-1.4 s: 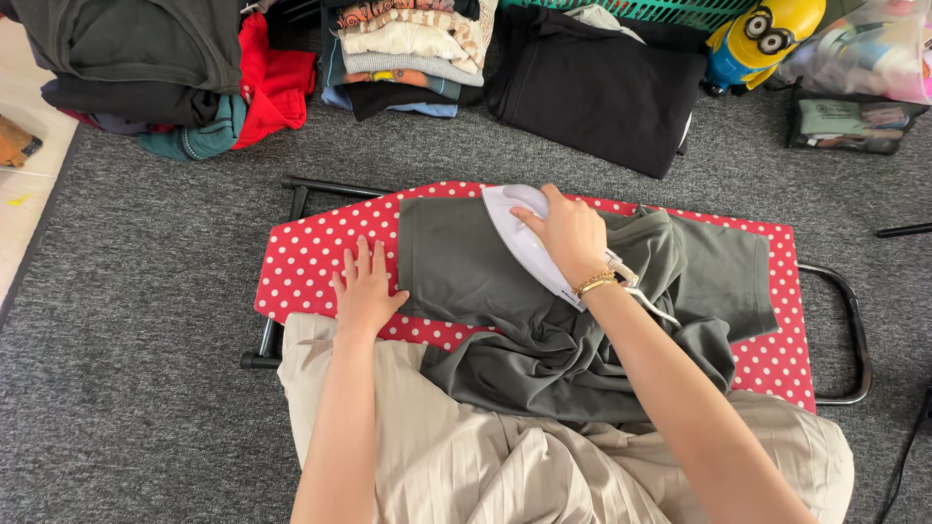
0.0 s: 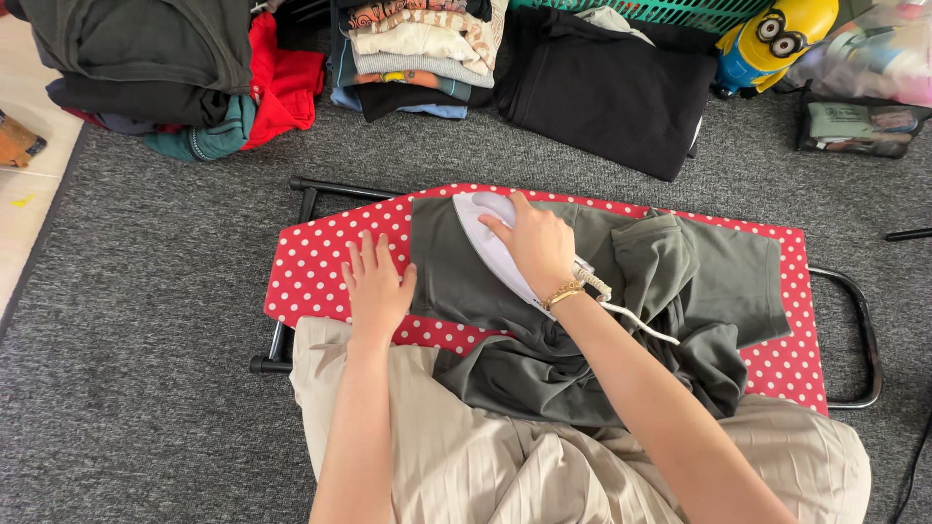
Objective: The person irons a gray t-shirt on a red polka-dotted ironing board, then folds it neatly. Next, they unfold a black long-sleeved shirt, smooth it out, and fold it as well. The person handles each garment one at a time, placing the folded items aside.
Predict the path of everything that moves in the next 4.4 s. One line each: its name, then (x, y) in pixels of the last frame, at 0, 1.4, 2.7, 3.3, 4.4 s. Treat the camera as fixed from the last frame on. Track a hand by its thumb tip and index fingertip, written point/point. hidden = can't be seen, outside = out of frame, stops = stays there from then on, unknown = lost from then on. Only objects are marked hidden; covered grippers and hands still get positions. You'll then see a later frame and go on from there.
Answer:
lilac electric iron: (510, 250) (567, 237) (927, 323) (855, 333) (882, 354)
gray t-shirt: (597, 313) (597, 313) (653, 291) (636, 289) (617, 311)
left hand: (411, 267)/(381, 236) (426, 303)/(421, 248) (714, 312)/(729, 271) (700, 321)/(715, 286) (594, 288)/(595, 254)
right hand: (482, 219)/(515, 206) (540, 200)/(573, 187) outside (849, 305)/(878, 311) (627, 334)/(667, 309)

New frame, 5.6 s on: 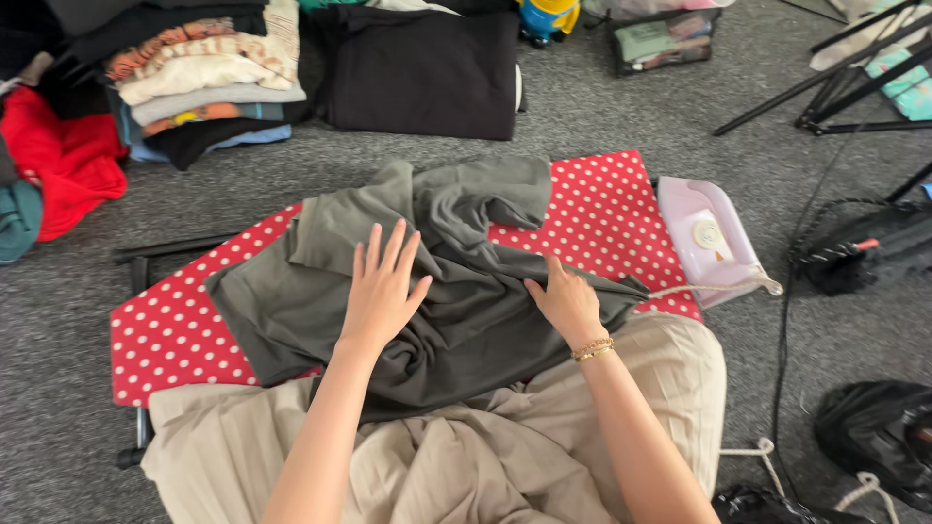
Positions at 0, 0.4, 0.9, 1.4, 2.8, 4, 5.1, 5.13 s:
gray t-shirt: (434, 284) (437, 280) (413, 281) (410, 282) (408, 260) (413, 244) stops
left hand: (426, 280)/(412, 235) (403, 284)/(385, 242) (365, 284)/(338, 251) (387, 285)/(375, 242) (396, 289)/(371, 255) (368, 227)/(335, 199) (504, 290)/(494, 252) (504, 290)/(494, 252)
right hand: (529, 283)/(548, 260) (540, 221)/(548, 215) (472, 227)/(486, 193) (471, 294)/(512, 252) (541, 249)/(558, 235) (498, 205)/(517, 164) (574, 214)/(582, 205) (574, 216)/(583, 207)

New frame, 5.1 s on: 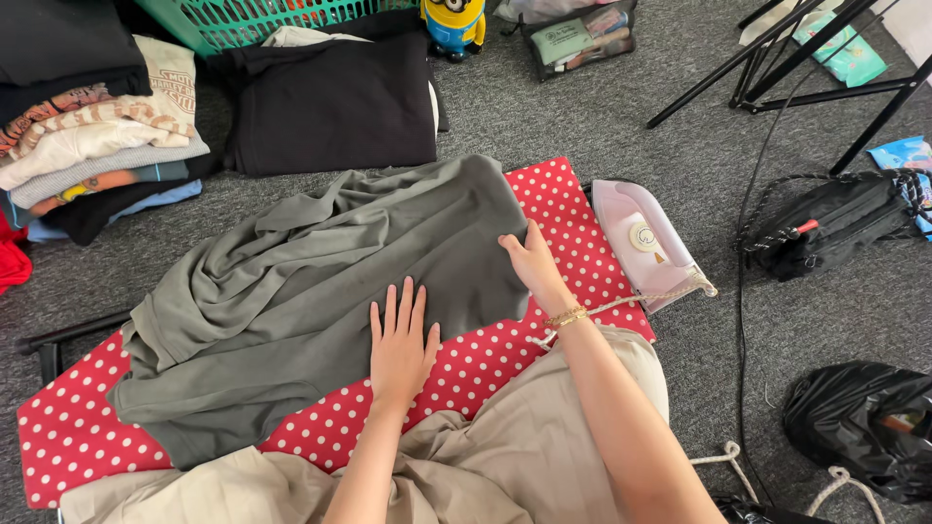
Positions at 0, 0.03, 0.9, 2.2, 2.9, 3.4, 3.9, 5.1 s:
gray t-shirt: (335, 298) (335, 298) (342, 288) (337, 291) (310, 290) (309, 299) (316, 292) (306, 284)
left hand: (436, 327)/(419, 288) (436, 327)/(420, 288) (450, 328)/(432, 284) (143, 368)/(119, 362) (149, 384)/(140, 386) (113, 389)/(127, 377) (141, 394)/(130, 380) (155, 374)/(140, 367)
right hand: (501, 236)/(512, 223) (501, 238)/(514, 225) (516, 213)/(538, 201) (192, 350)/(179, 313) (136, 285)/(132, 263) (210, 409)/(201, 383) (205, 322)/(210, 303) (179, 221)/(167, 187)

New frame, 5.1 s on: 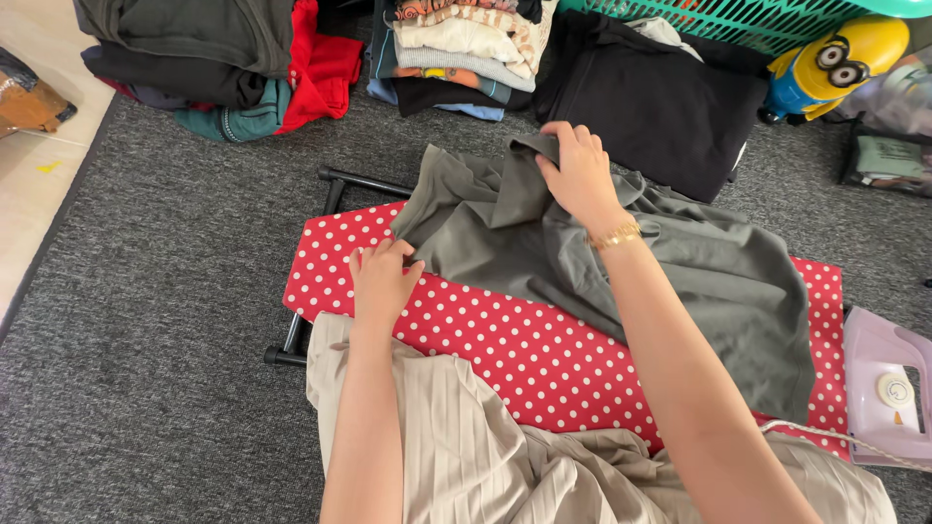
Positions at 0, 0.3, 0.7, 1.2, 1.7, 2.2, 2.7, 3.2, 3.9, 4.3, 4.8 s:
gray t-shirt: (597, 269) (609, 266) (613, 265) (589, 275) (596, 285) (601, 281) (567, 278) (593, 279) (623, 294) (612, 286) (613, 286)
left hand: (418, 266)/(409, 254) (413, 266)/(402, 259) (418, 258)/(404, 255) (378, 291)/(371, 272) (408, 285)/(392, 263) (633, 337)/(636, 311) (690, 336)/(694, 294) (701, 350)/(709, 312) (701, 382)/(695, 374) (705, 369)/(692, 362) (712, 375)/(697, 368)
right hand: (536, 162)/(547, 130) (501, 244)/(508, 219) (497, 284)/(492, 274) (480, 328)/(473, 317) (528, 329)/(524, 319) (723, 350)/(721, 339) (740, 314)/(773, 314) (788, 328)/(817, 322) (701, 408)/(717, 381) (797, 399)/(809, 388) (834, 398)/(830, 390)

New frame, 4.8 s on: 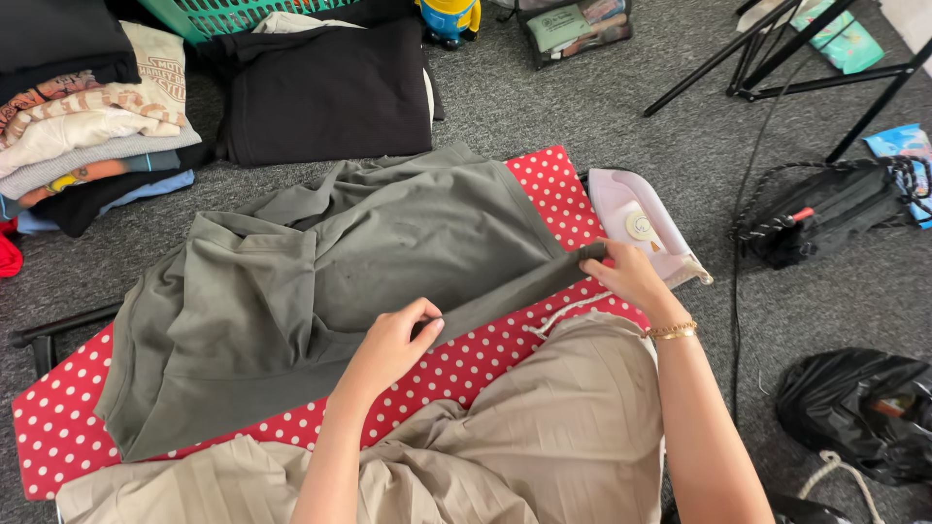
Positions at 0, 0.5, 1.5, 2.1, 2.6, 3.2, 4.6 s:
gray t-shirt: (335, 284) (314, 283) (352, 291) (348, 285) (331, 275) (331, 300) (362, 269)
left hand: (438, 320)/(434, 318) (385, 237)/(379, 233) (489, 335)/(485, 329) (430, 275)/(423, 250) (404, 276)/(396, 249) (206, 324)/(189, 320) (170, 395)/(154, 395)
right hand: (585, 263)/(584, 256) (510, 184)/(523, 177) (569, 267)/(596, 246) (524, 180)/(543, 172) (488, 191)/(496, 182) (301, 270)/(303, 246) (311, 282)/(340, 262)

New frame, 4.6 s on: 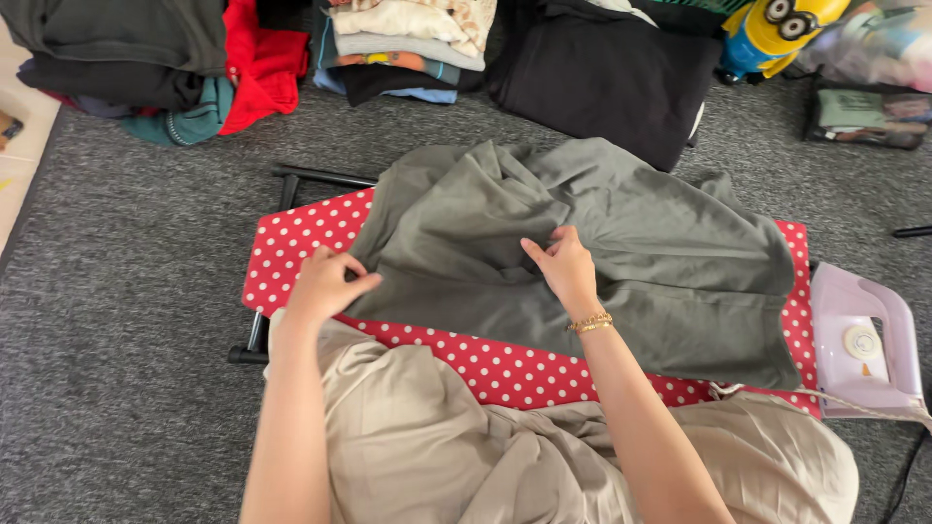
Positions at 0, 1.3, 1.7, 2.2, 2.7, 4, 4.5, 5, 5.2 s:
gray t-shirt: (582, 255) (550, 250) (549, 249) (563, 253) (567, 256) (575, 260) (566, 254) (583, 252) (582, 245)
left hand: (374, 282)/(359, 275) (362, 292)/(354, 284) (370, 280)/(341, 262) (356, 280)/(328, 249) (558, 288)/(563, 279) (559, 266)/(552, 257) (668, 326)/(675, 282) (666, 326)/(675, 285) (626, 293)/(635, 263)
right hand: (526, 244)/(553, 238) (425, 174)/(425, 150) (434, 319)/(434, 290) (458, 324)/(454, 310) (655, 301)/(653, 288) (754, 315)/(763, 299) (737, 299)/(777, 302) (765, 290)/(802, 282) (713, 273)/(724, 268)

